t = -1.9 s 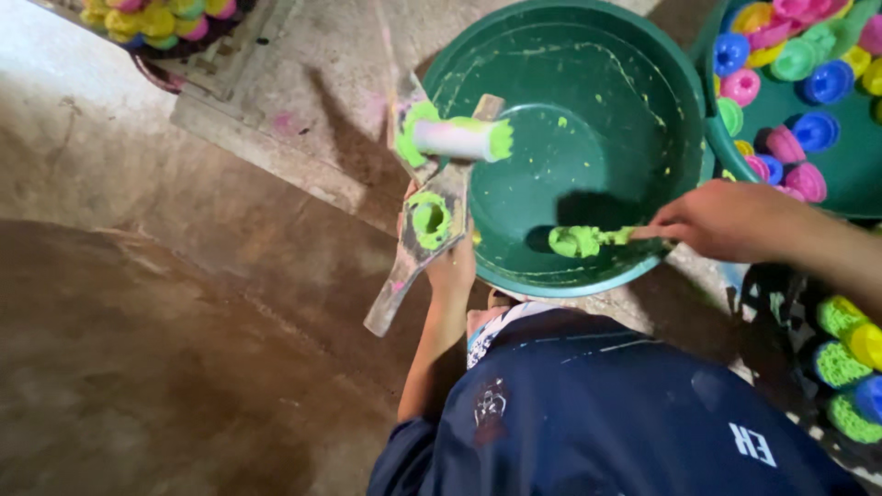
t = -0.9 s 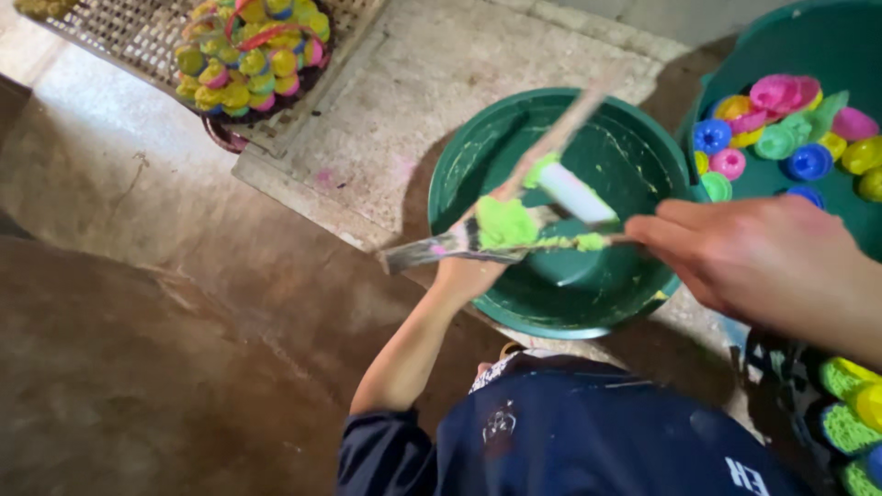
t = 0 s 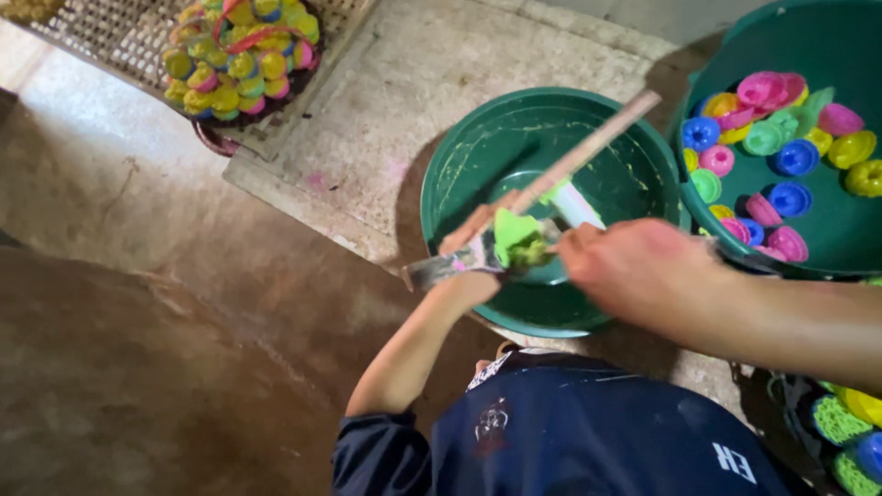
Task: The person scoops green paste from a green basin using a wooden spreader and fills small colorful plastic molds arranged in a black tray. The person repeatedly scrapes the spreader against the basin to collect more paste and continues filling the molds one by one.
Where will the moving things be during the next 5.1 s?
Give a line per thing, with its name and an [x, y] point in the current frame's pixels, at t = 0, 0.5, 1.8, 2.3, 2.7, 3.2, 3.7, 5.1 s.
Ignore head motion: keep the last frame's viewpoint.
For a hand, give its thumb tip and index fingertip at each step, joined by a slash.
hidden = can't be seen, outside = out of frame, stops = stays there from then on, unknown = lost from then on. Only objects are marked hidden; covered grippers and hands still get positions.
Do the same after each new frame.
wooden spreader stick: [543, 248] [532, 236] [554, 253] stops
wooden press base with brass cylinder: [504, 245] [518, 233] [435, 143] [741, 387] outside outside outside outside
wooden press plunger with white piston: [551, 185] [568, 165] [458, 65] outside outside outside outside outside
left hand: [520, 244]/[521, 189] [535, 246]/[534, 172] [474, 158]/[468, 156] [766, 451]/[802, 417] outside outside [863, 477]/[872, 467] outside
right hand: [590, 265]/[580, 251] [571, 251]/[574, 235] [607, 281]/[588, 261] outside outside outside outside outside

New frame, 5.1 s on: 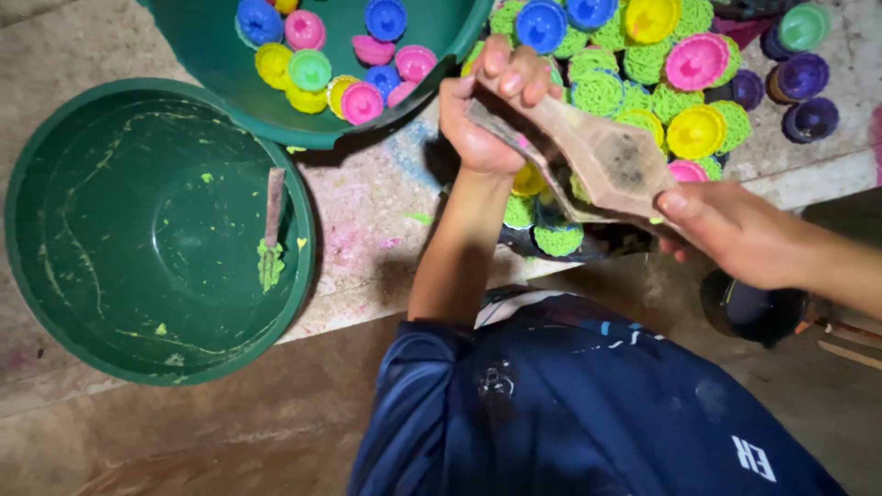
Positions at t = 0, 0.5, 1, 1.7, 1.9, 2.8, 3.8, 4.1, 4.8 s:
wooden press base with brass cylinder: [586, 186] [584, 183] [607, 184] [687, 122] [662, 163] [658, 113] [742, 78] [680, 169] [648, 168]
wooden press plunger with white piston: [620, 163] [626, 161] [651, 157] [757, 107] [711, 126] [702, 84] [805, 57] [717, 138] [672, 139]
left hand: [467, 82]/[490, 79] [484, 63]/[501, 71] [507, 47]/[523, 61] [548, 192]/[559, 139] [584, 7]/outside outside [626, 127]/[624, 50] [609, 15]/[622, 37] [579, 32]/[576, 67]
right hand: [671, 197]/[676, 243] [677, 192]/[681, 237] [692, 182]/[703, 226] [787, 158]/[744, 194] [768, 142]/[737, 208] [756, 116]/[744, 162] [836, 104]/[793, 160] [760, 157]/[764, 230] [728, 159]/[719, 181]

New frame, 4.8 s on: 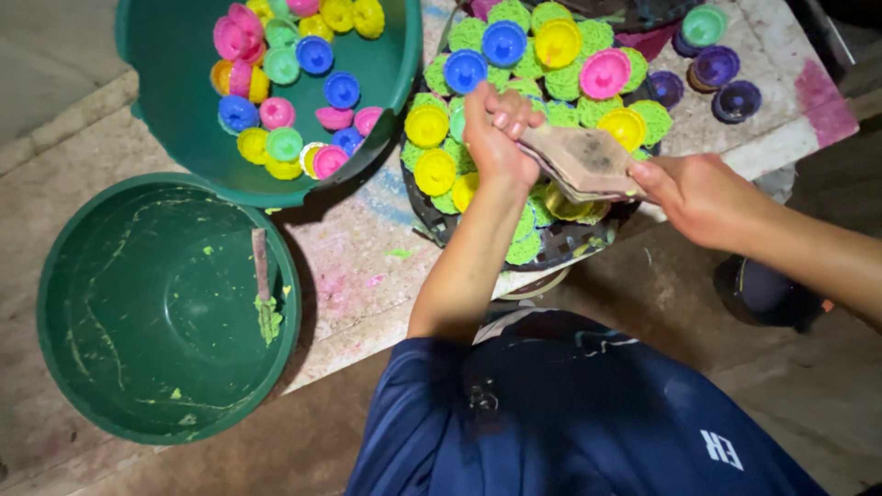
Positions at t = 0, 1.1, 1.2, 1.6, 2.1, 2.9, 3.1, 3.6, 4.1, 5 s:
wooden spreader stick: [263, 284] [263, 284] [263, 284] [263, 284] [263, 284] [263, 284] [263, 284] [96, 344] [148, 313] [77, 321]
wooden press base with brass cylinder: [576, 186] [656, 166] [668, 174] [671, 177] [392, 425] [139, 453] [104, 430] [91, 392] [16, 399] [23, 375]
wooden press plunger with white piston: [590, 157] [692, 144] [708, 148] [711, 155] [418, 440] [107, 379] [43, 361] outside outside outside
left hand: [486, 85]/[491, 112] [532, 233]/[545, 192] [533, 243]/[542, 202] [528, 238]/[543, 185] [401, 440]/[414, 372] [157, 480]/[188, 426] [144, 405]/[136, 385] [81, 356]/outside [58, 371]/[40, 363] [67, 348]/[67, 349]
right hand: [640, 166]/[646, 184] [742, 192]/[675, 214] [747, 211]/[675, 227] [735, 241]/[674, 236] [472, 433]/[418, 364] [105, 292]/[53, 311] [211, 275]/[184, 272] [142, 332]/[94, 332] [195, 323]/[173, 321] [144, 323]/[132, 316]

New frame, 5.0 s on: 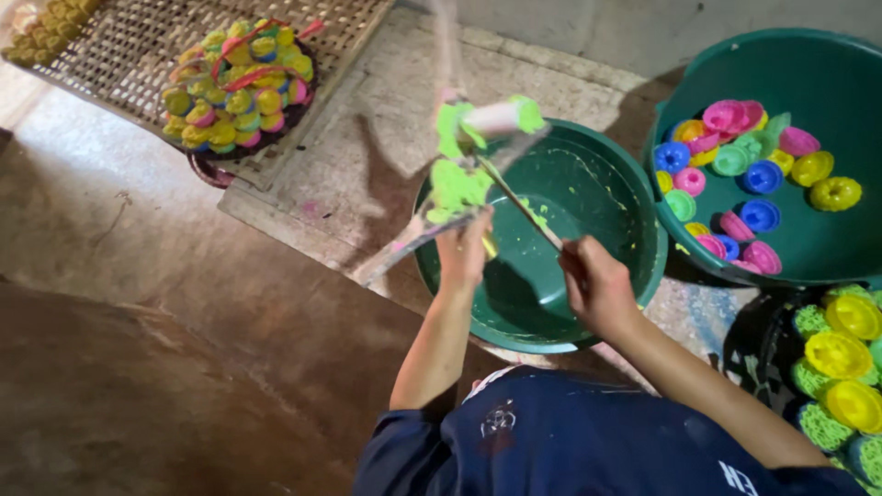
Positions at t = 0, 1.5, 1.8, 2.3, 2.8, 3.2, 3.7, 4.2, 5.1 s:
wooden spreader stick: [524, 207] [523, 224] [560, 178] [552, 198] [554, 220] [548, 220] [544, 267] [535, 250] [531, 233]
wooden press base with brass cylinder: [455, 196] [482, 193] [502, 195] [501, 194] [487, 187] [482, 181] [524, 260] [520, 245] [498, 198]
wooden press plunger with white piston: [458, 124] [489, 116] [494, 101] [499, 92] [502, 102] [495, 104] [585, 224] [571, 196] [513, 125]
left hand: [488, 208]/[483, 207] [495, 190]/[478, 149] [510, 197]/[498, 160] [503, 199]/[497, 155] [500, 190]/[496, 153] [506, 189]/[463, 129] [545, 277]/[546, 217] [532, 270]/[541, 213] [506, 209]/[496, 180]
right hand: [562, 251]/[567, 242] [568, 264]/[560, 220] [588, 243]/[584, 208] [585, 261]/[573, 231] [603, 263]/[591, 228] [606, 256]/[590, 219] [572, 276]/[572, 261] [578, 262]/[577, 248] [574, 267]/[564, 236]

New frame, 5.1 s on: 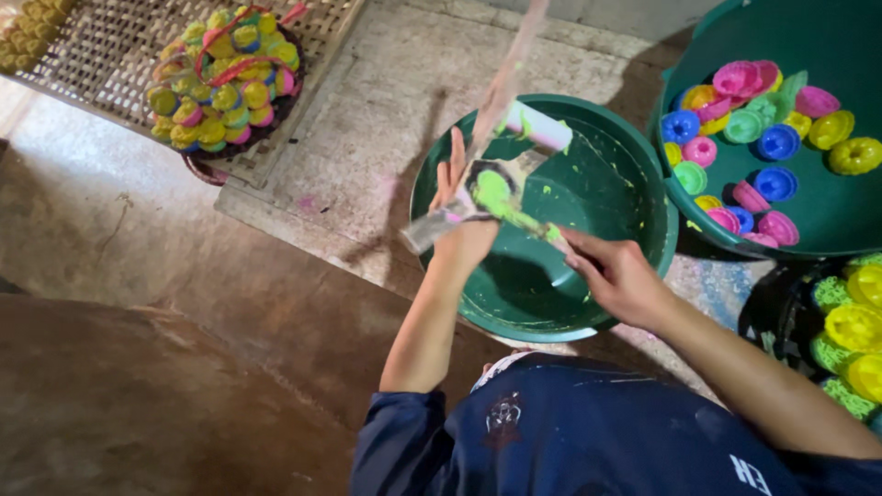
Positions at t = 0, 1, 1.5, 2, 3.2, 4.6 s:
wooden spreader stick: [529, 223] [546, 168] [544, 146] [614, 162] [609, 149] [602, 164]
wooden press base with brass cylinder: [492, 189] [467, 184] [507, 199] [477, 215] [513, 202] [491, 211]
wooden press plunger with white piston: [503, 110] [480, 83] [539, 95] [530, 115] [542, 108] [499, 109]
left hand: [501, 199]/[489, 170] [510, 204]/[508, 184] [543, 234]/[516, 162] [502, 228]/[483, 149] [523, 207]/[521, 171] [527, 231]/[463, 141]
right hand: [576, 257]/[564, 225] [570, 200]/[562, 163] [589, 188]/[571, 152] [673, 197]/[633, 198] [653, 193]/[660, 174] [650, 200]/[651, 181]

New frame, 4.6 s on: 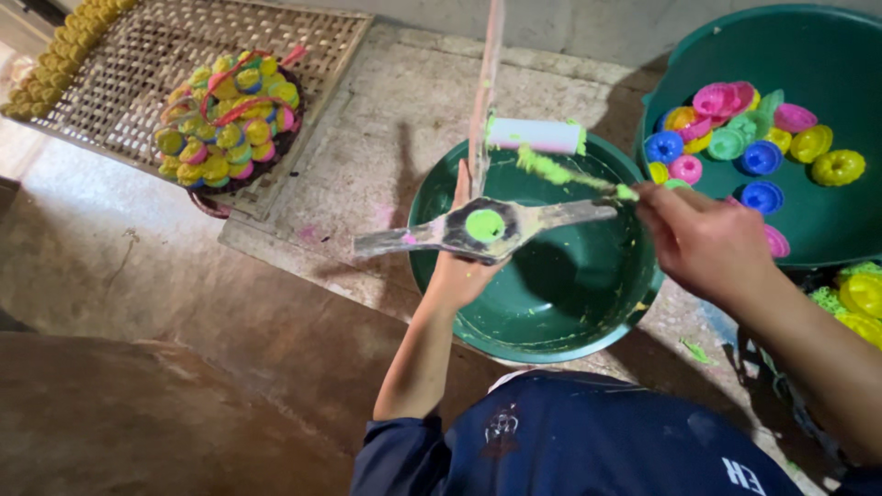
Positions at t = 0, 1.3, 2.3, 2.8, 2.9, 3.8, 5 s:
wooden spreader stick: [586, 179] [617, 197] [589, 212] [569, 235] [564, 244] [507, 255] [508, 225]
wooden press base with brass cylinder: [484, 227] [471, 254] [386, 251] [382, 288] [400, 276] [467, 231] [444, 244]
wooden press plunger with white piston: [487, 132] [527, 180] [398, 168] [384, 213] [394, 205] [467, 159] [454, 177]
left hand: [519, 244]/[455, 163] [490, 293]/[501, 224] [429, 260]/[426, 237] [416, 282]/[397, 257] [425, 269]/[396, 243] [485, 231]/[464, 207] [481, 237]/[453, 196]
right hand: [634, 210]/[633, 192] [662, 237]/[654, 215] [636, 228]/[628, 221] [603, 238]/[599, 234] [614, 239]/[605, 239] [566, 288]/[541, 248] [597, 274]/[552, 222]

